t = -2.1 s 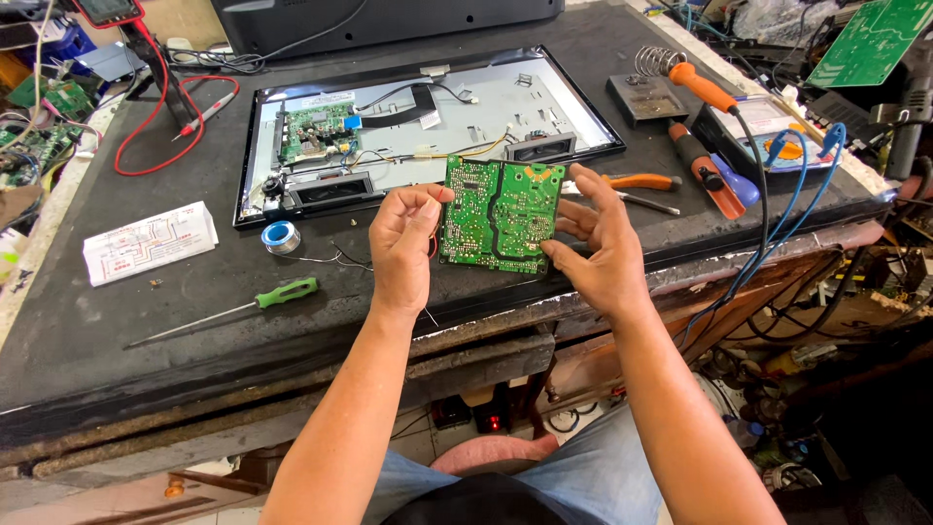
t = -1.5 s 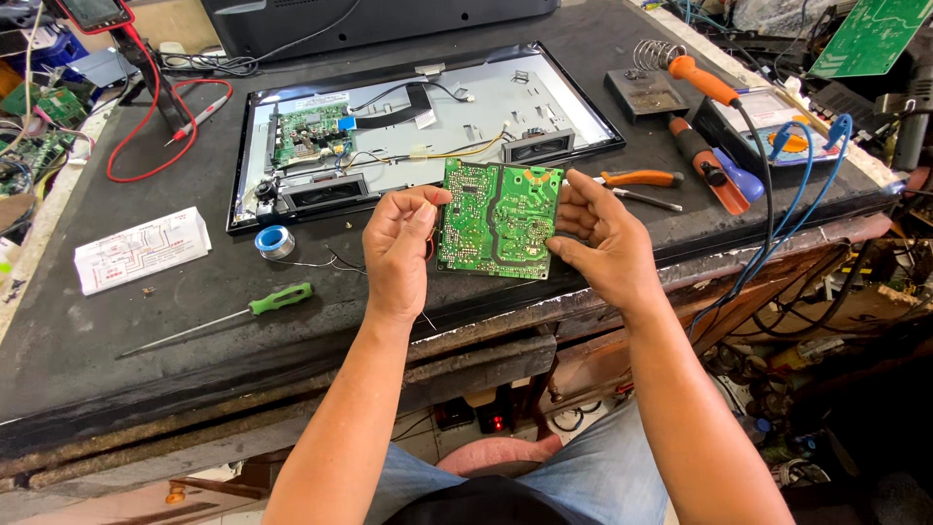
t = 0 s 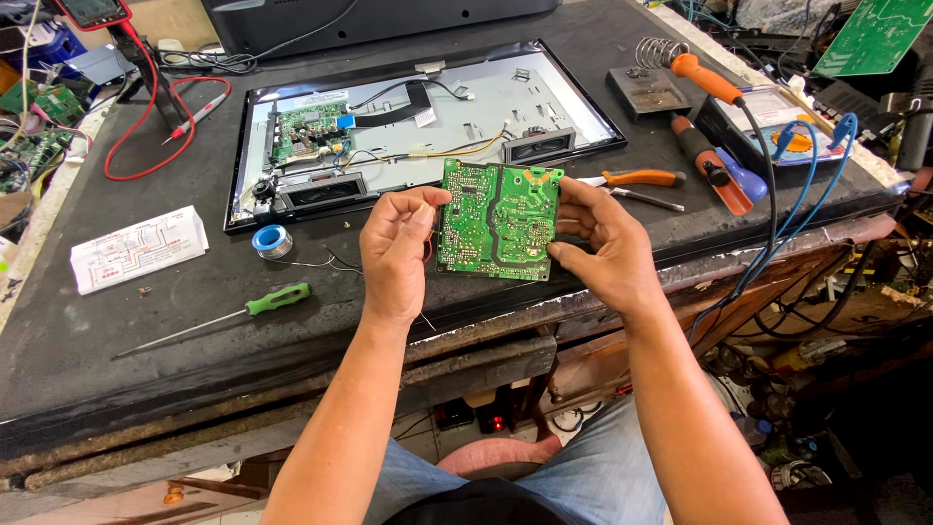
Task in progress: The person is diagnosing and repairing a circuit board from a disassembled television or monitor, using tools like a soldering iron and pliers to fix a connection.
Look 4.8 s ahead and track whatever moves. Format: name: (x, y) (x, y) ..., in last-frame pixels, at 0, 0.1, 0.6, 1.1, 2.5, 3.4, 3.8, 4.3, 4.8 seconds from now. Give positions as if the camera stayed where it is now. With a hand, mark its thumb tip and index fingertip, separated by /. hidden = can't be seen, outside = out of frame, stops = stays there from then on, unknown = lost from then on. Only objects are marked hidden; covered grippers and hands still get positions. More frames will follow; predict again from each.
left hand: (430, 211)/(430, 214) (430, 211)/(429, 216) (429, 212)/(430, 216) (429, 212)/(430, 217) (426, 212)/(425, 219) (418, 210)/(417, 216) (385, 188)/(391, 194) (385, 188)/(392, 195) (396, 188)/(404, 194)
right hand: (547, 247)/(566, 180) (547, 247)/(565, 180) (548, 247)/(565, 182) (560, 239)/(559, 188) (553, 238)/(558, 194) (547, 238)/(554, 203) (548, 235)/(551, 207) (546, 229)/(542, 217) (547, 223)/(541, 213)

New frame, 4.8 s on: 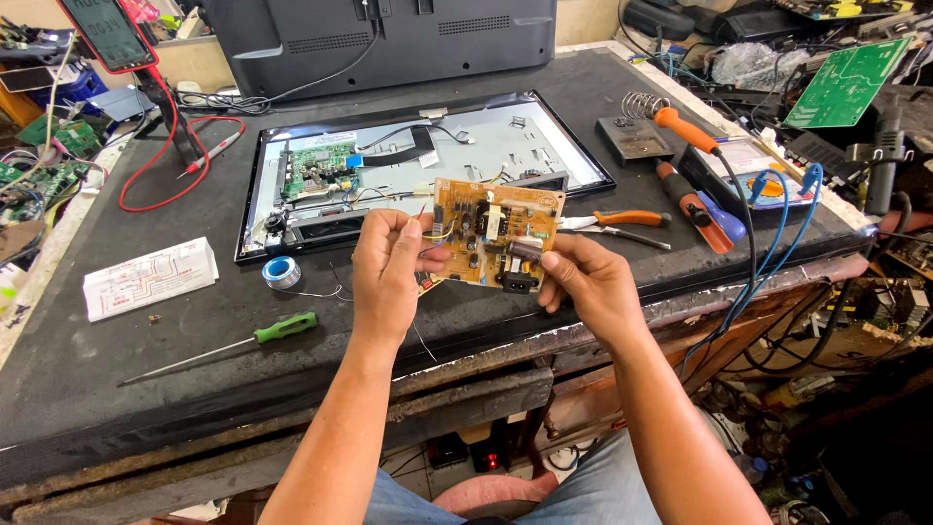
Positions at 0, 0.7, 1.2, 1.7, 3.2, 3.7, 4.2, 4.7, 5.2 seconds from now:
green and tan circuit board: (496, 236) (495, 247) (505, 247) (520, 246) (524, 229) (489, 242) stops
small module with coloured wires: (427, 280) (428, 278) (461, 313) (464, 317) (475, 323) (469, 322) stops
left hand: (409, 223)/(415, 228) (405, 213)/(409, 214) (499, 207)/(506, 210) (515, 217)/(512, 222) (511, 226)/(507, 228) (467, 268)/(465, 269) (455, 275)/(451, 270) (463, 281)/(452, 273) (460, 284)/(435, 263)
right hand: (545, 257)/(539, 247) (549, 254)/(542, 246) (548, 254)/(539, 249) (549, 257)/(540, 251) (553, 247)/(550, 233) (510, 290)/(504, 277) (500, 298)/(480, 289) stops

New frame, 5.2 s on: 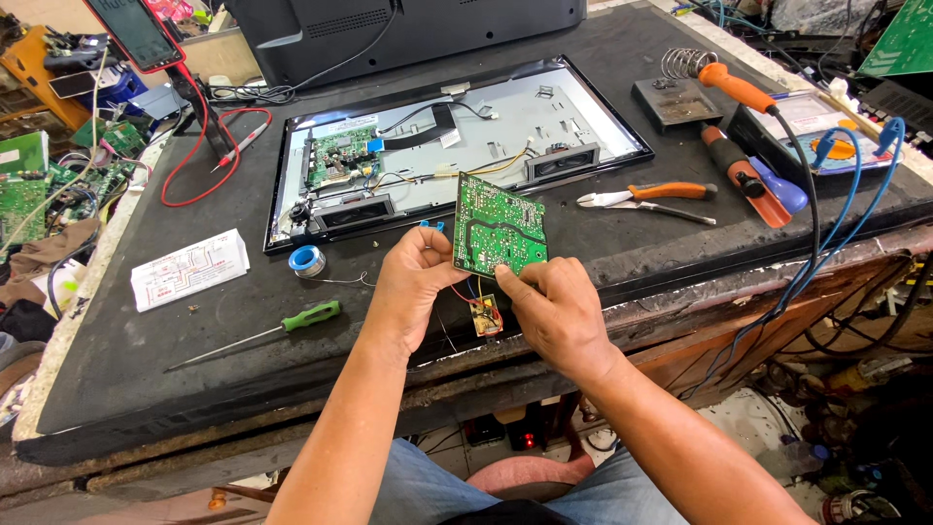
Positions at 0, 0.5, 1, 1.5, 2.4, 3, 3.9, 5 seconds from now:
orange-handled cutting pliers: (647, 198) (647, 198) (647, 198) (655, 188) (666, 173) (622, 239) (590, 263) (587, 252)
small module with coloured wires: (485, 315) (486, 317) (485, 317) (480, 296) hidden hidden hidden hidden
left hand: (477, 269)/(451, 247) (471, 271)/(446, 249) (478, 272)/(448, 252) (419, 231)/(391, 229) (514, 214)/(512, 210) (520, 216)/(520, 216) (538, 226)/(526, 200) (550, 235)/(549, 238)
right hand: (522, 281)/(497, 273) (513, 288)/(491, 284) (515, 285)/(497, 280) (544, 255)/(535, 263) (675, 205)/(682, 185) (659, 249)/(626, 202) (590, 303)/(594, 253) (594, 280)/(601, 238)

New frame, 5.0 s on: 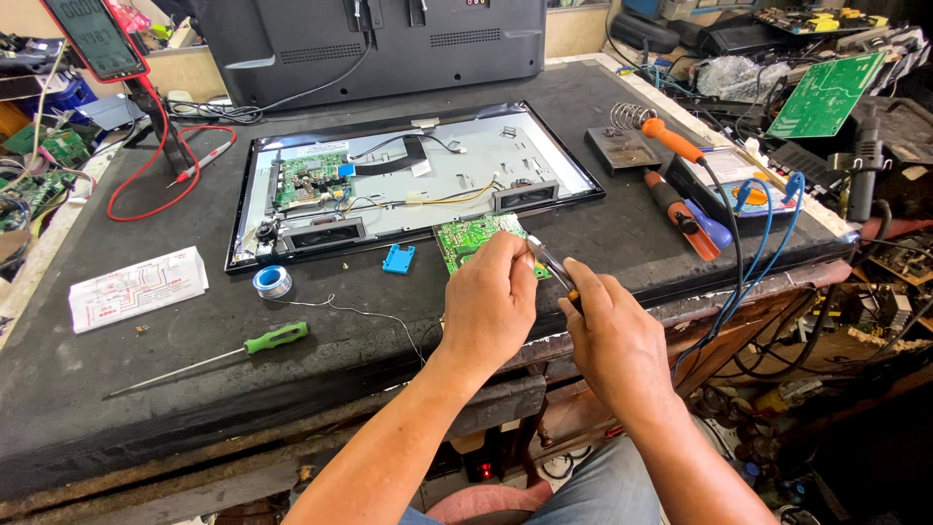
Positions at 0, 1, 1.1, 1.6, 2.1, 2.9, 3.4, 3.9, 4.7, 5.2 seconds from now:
green and tan circuit board: (488, 245) (488, 245) (488, 245) (488, 245) (488, 245) (488, 245) (488, 245) (488, 245) (488, 245) (462, 239)
orange-handled cutting pliers: (560, 276) (608, 260) (585, 284) (558, 275) (558, 280) (618, 234) (628, 245) stops
left hand: (527, 260)/(525, 262) (517, 262)/(526, 260) (521, 259)/(530, 260) (523, 261)/(526, 264) (520, 265)/(524, 269) (505, 265)/(516, 279) (492, 265)/(498, 282) (481, 264)/(485, 268) (481, 284)/(481, 284) (426, 218)/(429, 218)
right hand: (564, 302)/(571, 264) (603, 294)/(606, 253) (587, 311)/(592, 274) (557, 312)/(563, 265) (555, 307)/(560, 274) (616, 254)/(628, 235) (507, 272)/(502, 252) (495, 261)/(502, 260) (500, 262)/(508, 277) (497, 248)/(491, 238)

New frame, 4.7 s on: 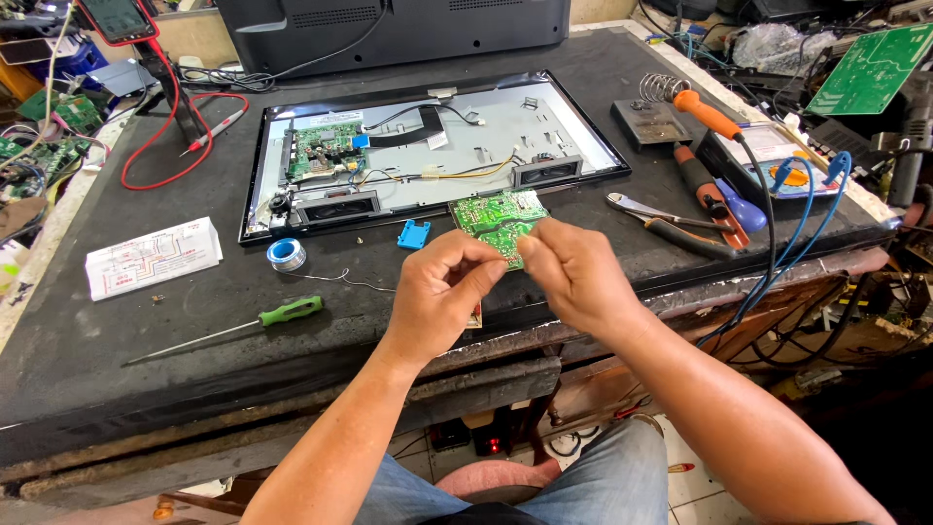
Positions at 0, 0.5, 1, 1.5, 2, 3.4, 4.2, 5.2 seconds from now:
green and tan circuit board: (501, 229) (489, 217) (533, 228) stops
left hand: (502, 265)/(502, 266) (447, 194)/(449, 194) (480, 185)/(483, 182) (497, 209)/(493, 218) (494, 208)/(491, 219) (493, 211)/(493, 221) (515, 202)/(507, 209) (515, 221)/(518, 219)
right hand: (522, 242)/(529, 258) (519, 227)/(512, 216) (542, 172)/(535, 178) (546, 172)/(537, 182) (545, 174)/(536, 183) (545, 177)/(537, 183) (529, 200)/(534, 196) (534, 203)/(540, 203)

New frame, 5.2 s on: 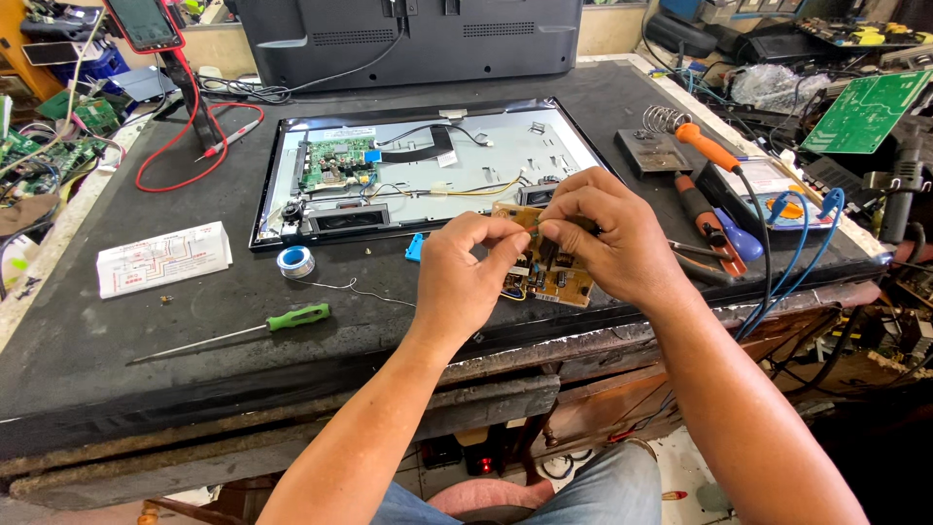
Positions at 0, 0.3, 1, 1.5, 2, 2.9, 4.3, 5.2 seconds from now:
green and tan circuit board: (544, 257) (544, 258) (543, 257) (542, 257) (542, 257) (543, 258) (508, 227) (519, 245)
left hand: (525, 242)/(527, 241) (509, 242)/(503, 251) (509, 243)/(499, 260) (507, 241)/(497, 258) (506, 243)/(498, 260) (508, 242)/(500, 259) (500, 236)/(493, 239) (471, 256)/(476, 250)
right hand: (544, 226)/(550, 226) (545, 251)/(544, 193) (547, 253)/(533, 207) (544, 253)/(533, 207) (545, 251)/(531, 204) (544, 252)/(530, 205) (528, 257)/(524, 244) (483, 297)/(488, 258)

